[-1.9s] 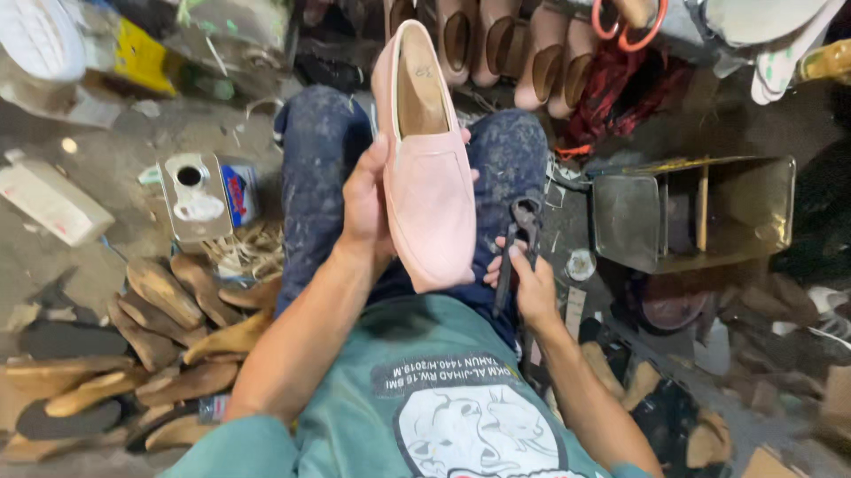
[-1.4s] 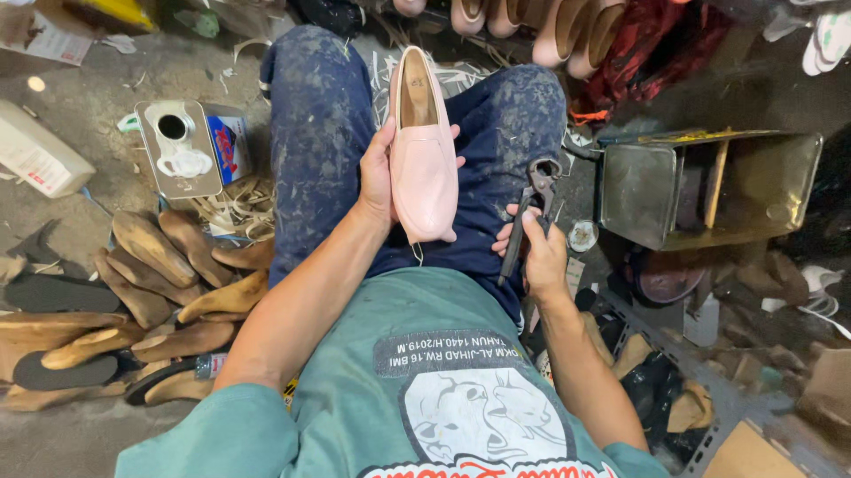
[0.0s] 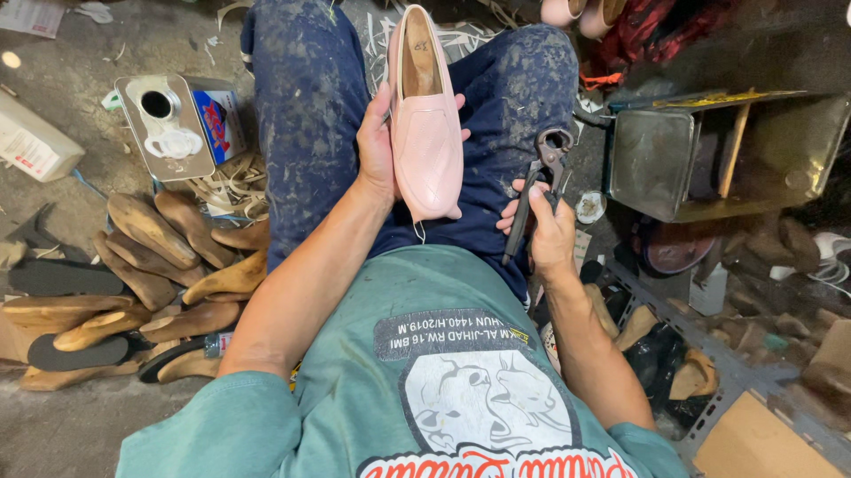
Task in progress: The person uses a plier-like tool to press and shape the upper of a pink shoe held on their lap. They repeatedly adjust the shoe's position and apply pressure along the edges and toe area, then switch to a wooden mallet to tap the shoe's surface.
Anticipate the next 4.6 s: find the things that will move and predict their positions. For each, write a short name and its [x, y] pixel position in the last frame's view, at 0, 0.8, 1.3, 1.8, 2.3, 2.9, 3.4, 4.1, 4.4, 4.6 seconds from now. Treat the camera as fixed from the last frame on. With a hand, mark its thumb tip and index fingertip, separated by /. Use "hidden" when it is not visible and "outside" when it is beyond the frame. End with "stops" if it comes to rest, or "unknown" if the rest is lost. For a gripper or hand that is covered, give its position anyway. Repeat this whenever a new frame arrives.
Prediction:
pink shoe on wooden last: [425, 117] [454, 121] [425, 86] [408, 113] [410, 122] [417, 111] [408, 104] [404, 69] [397, 64] [391, 60]
dark metal pincers: [540, 186] [541, 26] [528, 141] [431, 213] [455, 247] [446, 229] [441, 207] [440, 152] [439, 145] [447, 161]
left hand: [383, 88]/[440, 76] [468, 74]/[467, 52] [387, 105]/[357, 47] [384, 166]/[375, 115] [374, 178]/[382, 141] [368, 174]/[378, 127] [380, 158]/[375, 112] [362, 113]/[354, 66] [360, 105]/[352, 59] [355, 117]/[349, 64]
right hand: [536, 188]/[516, 185] [492, 74]/[514, 53] [505, 182]/[499, 151] [435, 250]/[418, 222] [456, 276]/[447, 259] [443, 260]/[434, 236] [439, 239]/[443, 261] [455, 196]/[455, 210] [442, 176]/[448, 187] [451, 188]/[458, 206]

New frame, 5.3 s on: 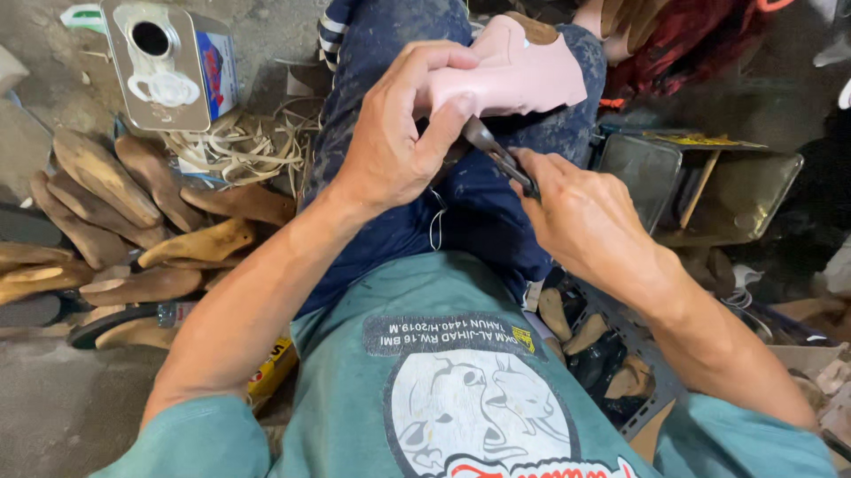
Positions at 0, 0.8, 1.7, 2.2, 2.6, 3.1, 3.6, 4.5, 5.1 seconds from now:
pink shoe on wooden last: [503, 73] [527, 80] [519, 80] [511, 81] [523, 94] [509, 94] [512, 93] [521, 89] [525, 88]
dark metal pincers: [500, 154] [527, 132] [520, 146] [494, 186] [533, 183] [515, 149] [515, 145] [502, 153] [484, 163]
left hand: [464, 100]/[471, 65] [477, 80]/[471, 19] [473, 92]/[470, 29] [466, 98]/[466, 38] [476, 126]/[475, 59] [462, 105]/[447, 59] [467, 99]/[441, 70] [477, 102]/[472, 62] [472, 118]/[463, 70]
right hand: [517, 195]/[521, 167] [532, 161]/[512, 169] [528, 179]/[536, 188] [499, 217]/[491, 199] [533, 206]/[525, 234] [523, 179]/[524, 169] [518, 164]/[514, 155] [515, 179]/[509, 154] [489, 182]/[485, 199]

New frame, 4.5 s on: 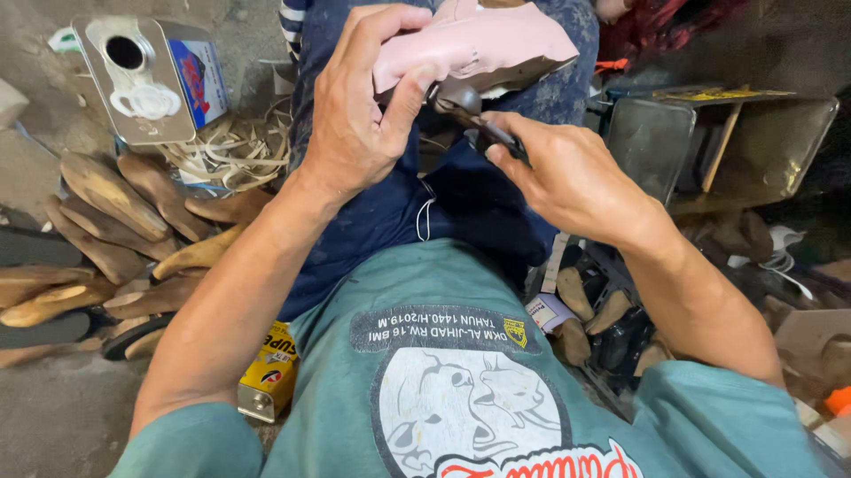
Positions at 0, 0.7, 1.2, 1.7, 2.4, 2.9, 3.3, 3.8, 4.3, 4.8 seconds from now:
pink shoe on wooden last: [476, 48] [483, 46] [483, 53] [479, 104] [482, 97] [458, 93] [466, 49] [510, 68] [502, 71] [493, 71]
dark metal pincers: [479, 123] [463, 138] [514, 248] stops
cobbler's hammer with wooden handle: hidden hidden hidden hidden [553, 106] [548, 81] [691, 73] [653, 158] [667, 163] [629, 90]
left hand: [427, 67]/[421, 23] [425, 86]/[415, 34] [440, 64]/[428, 33] [434, 68]/[433, 62] [445, 110]/[437, 54] [440, 101]/[431, 46] [482, 103]/[426, 25] [550, 187]/[567, 130] [507, 123]/[495, 68] [511, 127]/[497, 74]
right hand: [493, 150]/[487, 124] [468, 157]/[467, 175] [535, 238]/[531, 188] outside [524, 112]/[520, 110] [508, 89]/[508, 84] [642, 101]/[611, 109] [628, 167]/[607, 171] [642, 175]/[621, 181] [597, 94]/[602, 53]

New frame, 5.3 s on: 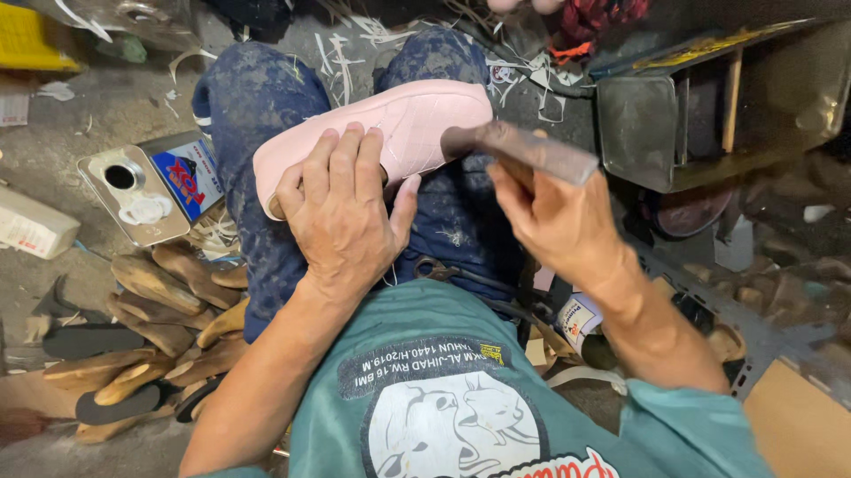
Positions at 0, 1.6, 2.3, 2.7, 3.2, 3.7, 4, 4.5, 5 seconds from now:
pink shoe on wooden last: [379, 137] [342, 146] [351, 140] [356, 143] [357, 138] [358, 139] [359, 139] [358, 138] [364, 143]
left hand: [414, 177]/[375, 133] [305, 185]/[343, 113] [289, 131]/[368, 97] [290, 133]/[374, 99] [291, 129]/[375, 97] [290, 131]/[372, 94] [292, 129]/[374, 95] [292, 128]/[376, 96] [295, 127]/[386, 99]

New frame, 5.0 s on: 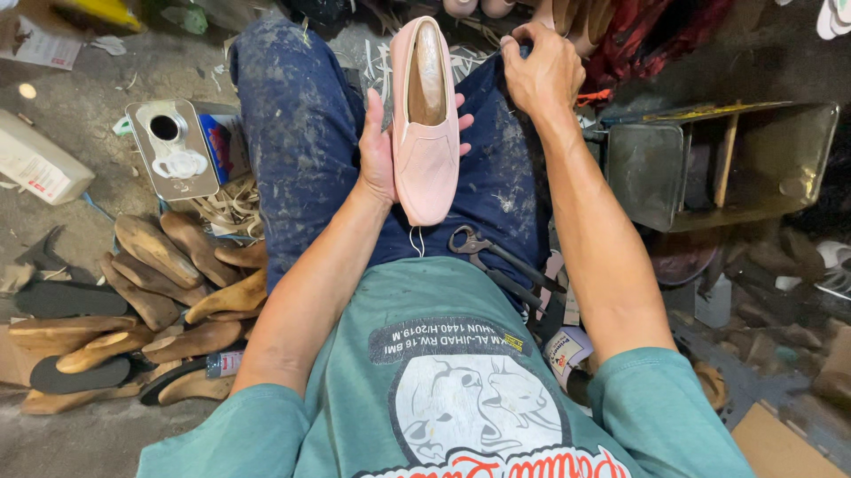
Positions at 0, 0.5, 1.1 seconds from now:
left hand: [369, 95]/[450, 88] [369, 95]/[449, 88] [388, 95]/[452, 85]

